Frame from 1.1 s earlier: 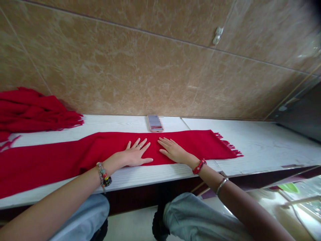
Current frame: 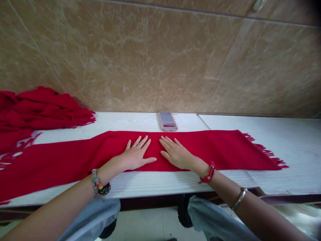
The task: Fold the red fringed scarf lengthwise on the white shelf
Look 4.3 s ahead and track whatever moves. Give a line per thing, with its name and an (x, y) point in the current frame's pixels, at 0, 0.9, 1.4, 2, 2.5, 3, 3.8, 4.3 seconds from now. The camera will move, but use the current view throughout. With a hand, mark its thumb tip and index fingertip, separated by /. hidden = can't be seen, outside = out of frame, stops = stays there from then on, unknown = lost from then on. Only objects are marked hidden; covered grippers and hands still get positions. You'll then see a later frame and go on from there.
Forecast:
long red fringed scarf: (151, 151) (151, 151) (151, 151) (151, 151) (151, 151) (151, 151) (151, 151) (144, 152)
right hand: (162, 152)/(159, 140) (168, 156)/(165, 143) (219, 143)/(211, 137) (201, 142)/(194, 135) (241, 135)/(238, 128) (169, 158)/(163, 146) (158, 164)/(153, 148) (151, 165)/(147, 149)

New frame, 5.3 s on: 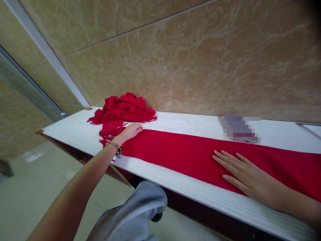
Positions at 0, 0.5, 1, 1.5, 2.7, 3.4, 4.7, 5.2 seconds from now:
long red fringed scarf: (203, 157) (204, 158) (202, 158) (196, 157) (201, 157) (201, 157) (205, 153) (202, 152)
left hand: (142, 129)/(144, 130) (146, 129)/(145, 130) (132, 132)/(131, 125) (122, 138)/(122, 132) (131, 147)/(132, 137) (180, 174)/(190, 155) (181, 163)/(183, 162) (171, 161)/(176, 159)
right hand: (225, 178)/(212, 159) (228, 181)/(214, 160) (218, 173)/(207, 155) (206, 174)/(195, 160) (210, 175)/(197, 162) (206, 183)/(194, 165) (206, 172)/(200, 169) (200, 167)/(200, 169)

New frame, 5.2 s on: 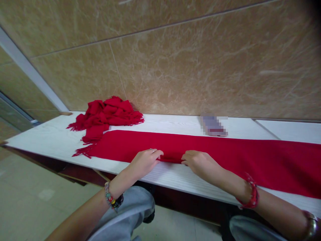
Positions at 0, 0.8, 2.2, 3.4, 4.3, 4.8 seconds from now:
long red fringed scarf: (186, 149) (188, 152) (182, 157) (182, 159) (179, 158) (178, 156)
left hand: (158, 160)/(162, 157) (143, 157)/(149, 148) (117, 154)/(124, 145) (94, 156)/(102, 151) (86, 157)/(95, 153) (106, 151)/(115, 146)
right hand: (183, 162)/(184, 164) (161, 163)/(160, 159) (128, 155)/(126, 155) (114, 156)/(112, 156) (107, 158)/(106, 159) (102, 164)/(101, 158)

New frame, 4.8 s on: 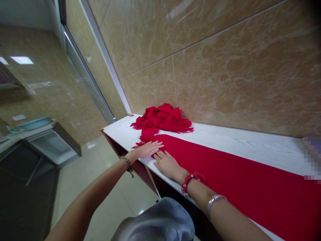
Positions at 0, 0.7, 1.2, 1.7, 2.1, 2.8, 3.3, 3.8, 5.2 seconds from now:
long red fringed scarf: (246, 191) (246, 191) (246, 191) (234, 182) (226, 176) (228, 178) (253, 184) stops
left hand: (156, 150)/(163, 148) (151, 149)/(156, 142) (151, 150)/(156, 142) (150, 150)/(157, 145) (150, 150)/(156, 145) (150, 150)/(157, 144) (150, 149)/(156, 144) (175, 148)/(179, 141) (212, 151)/(212, 143)
right hand: (154, 162)/(153, 156) (160, 153)/(158, 147) (160, 143)/(159, 138) unknown

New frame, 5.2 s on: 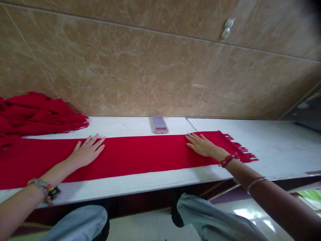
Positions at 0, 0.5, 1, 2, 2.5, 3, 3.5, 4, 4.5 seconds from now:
long red fringed scarf: (143, 155) (143, 155) (143, 155) (143, 155) (143, 155) (145, 154) (148, 151) (167, 138) (198, 146)
left hand: (102, 145)/(105, 137) (130, 158)/(135, 147) (127, 157)/(132, 147) (155, 145)/(159, 139) (152, 138)/(154, 136) (156, 136)/(157, 137) (158, 133)/(158, 133) (187, 110)/(186, 109) (223, 121)/(222, 122)
right hand: (187, 145)/(183, 138) (172, 159)/(167, 148) unknown

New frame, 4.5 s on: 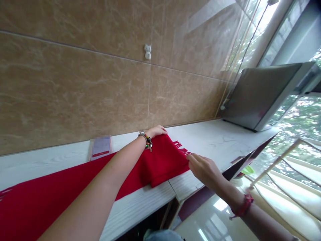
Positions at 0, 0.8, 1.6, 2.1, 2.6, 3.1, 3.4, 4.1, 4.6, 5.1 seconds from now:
long red fringed scarf: (155, 163) (145, 163) (134, 166) (135, 169) (114, 183) stops
left hand: (166, 134)/(168, 135) (147, 185)/(149, 167) (126, 184)/(135, 181) (142, 189)/(144, 168) (151, 170)/(144, 154) (148, 171)/(138, 156) (117, 187)/(114, 168) (78, 206)/(81, 181) unknown
right hand: (193, 161)/(189, 165) (183, 164)/(180, 165) (185, 163)/(180, 162) (172, 158)/(167, 153) (167, 152)/(164, 147) (152, 155)/(150, 149) (167, 152)/(164, 150) (124, 175)/(123, 163) (169, 148)/(168, 143) (140, 171)/(137, 162)

